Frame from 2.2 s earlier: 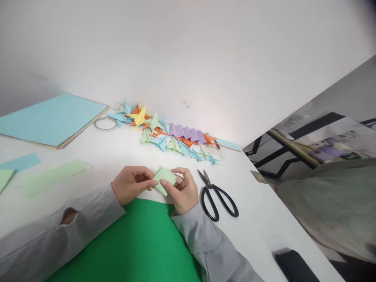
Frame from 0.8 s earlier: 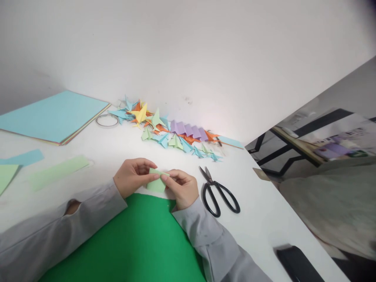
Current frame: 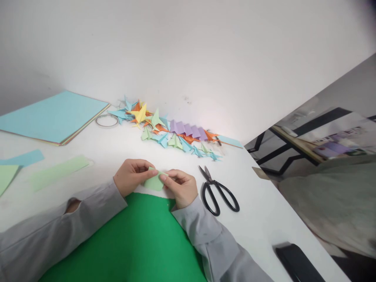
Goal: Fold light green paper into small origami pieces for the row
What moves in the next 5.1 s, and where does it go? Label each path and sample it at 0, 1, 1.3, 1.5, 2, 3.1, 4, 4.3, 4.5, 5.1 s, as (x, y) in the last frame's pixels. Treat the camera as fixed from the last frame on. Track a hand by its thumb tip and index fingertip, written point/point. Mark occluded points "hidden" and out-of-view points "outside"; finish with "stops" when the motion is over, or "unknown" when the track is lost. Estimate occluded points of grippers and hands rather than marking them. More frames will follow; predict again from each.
folded light green paper: (155, 181) (154, 182) (154, 183) (155, 184) (156, 185) (157, 191) (158, 187) (154, 192) (152, 194) (158, 186)
left hand: (159, 172)/(155, 175) (161, 173)/(156, 175) (160, 174)/(154, 176) (159, 169)/(153, 177) (162, 177)/(157, 182) (164, 182)/(151, 184) (162, 179)/(144, 193) (163, 174)/(152, 186) (164, 177)/(149, 185) (162, 172)/(149, 186)
right hand: (160, 175)/(162, 176) (160, 176)/(162, 179) (161, 176)/(164, 179) (162, 176)/(166, 180) (162, 176)/(166, 181) (163, 175)/(168, 191) (164, 173)/(167, 188) (160, 178)/(165, 192) (157, 180)/(164, 195) (164, 174)/(167, 189)

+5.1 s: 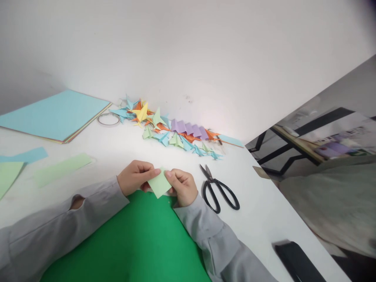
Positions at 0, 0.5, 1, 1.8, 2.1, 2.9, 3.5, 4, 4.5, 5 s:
folded light green paper: (159, 183) (162, 197) (162, 194) (161, 198) (161, 195) (157, 202) (158, 198) (160, 191) stops
left hand: (164, 170)/(151, 183) (165, 187)/(151, 191) (166, 183)/(141, 185) (164, 185)/(149, 190) (164, 184)/(153, 191) (163, 189)/(147, 189) (166, 187)/(141, 183) (165, 175)/(155, 183) (164, 176)/(156, 182) (164, 174)/(154, 180)
right hand: (165, 171)/(168, 186) (160, 176)/(160, 191) (162, 173)/(170, 191) (157, 181)/(173, 192) (163, 174)/(171, 194) (154, 185)/(174, 196) (160, 177)/(171, 195) (164, 171)/(169, 190) (159, 173)/(168, 185) (168, 166)/(172, 188)

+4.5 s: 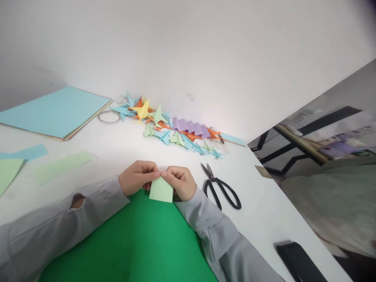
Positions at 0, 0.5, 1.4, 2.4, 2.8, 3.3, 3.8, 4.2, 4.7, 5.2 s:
folded light green paper: (162, 189) (161, 187) (155, 195) (167, 189) (166, 191) (156, 196) (155, 189) (159, 166) (161, 173) (157, 168)
left hand: (165, 174)/(156, 180) (165, 173)/(155, 178) (161, 181)/(156, 184) (154, 176)/(153, 179) (154, 175)/(150, 180) (161, 183)/(155, 186) (161, 177)/(154, 180) (159, 159)/(154, 164) (164, 165)/(157, 171) (157, 170)/(160, 168)
right hand: (160, 171)/(169, 184) (169, 165)/(173, 186) (161, 179)/(163, 184) (173, 174)/(173, 179) (170, 175)/(172, 180) (162, 181)/(163, 185) (163, 173)/(167, 181) (173, 165)/(168, 174) (167, 167)/(165, 174) (170, 164)/(167, 167)

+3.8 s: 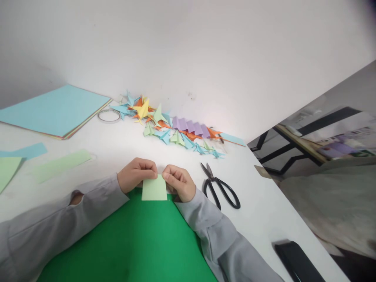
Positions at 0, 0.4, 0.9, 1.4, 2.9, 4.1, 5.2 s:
folded light green paper: (154, 188) (158, 165) (161, 172) (157, 167) (158, 161) (161, 162) (156, 155)
left hand: (160, 176)/(153, 178) (159, 158)/(154, 163) (163, 164)/(157, 170) (157, 169)/(160, 167) (159, 173)/(161, 155) (160, 175)/(157, 148) (161, 172)/(161, 159)
right hand: (163, 171)/(167, 180) (172, 164)/(168, 173) (167, 166)/(165, 173) (170, 163)/(166, 166) (160, 171)/(162, 161) (160, 176)/(159, 159) (164, 166)/(163, 170)

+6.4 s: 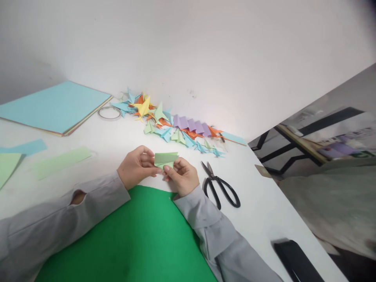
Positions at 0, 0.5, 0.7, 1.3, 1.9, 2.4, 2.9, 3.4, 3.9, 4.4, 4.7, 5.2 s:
folded light green paper: (165, 161) (167, 161) (163, 158) stops
left hand: (166, 172)/(154, 160) (166, 168)/(162, 169) (164, 163)/(161, 168) (162, 162)/(164, 163) (166, 169)/(164, 171) (164, 162)/(162, 168) (163, 162)/(161, 168) (163, 161)/(161, 168) (163, 162)/(160, 168) stops
right hand: (163, 167)/(166, 163) (165, 165)/(165, 163) (163, 166)/(166, 161) (165, 164)/(171, 167) stops

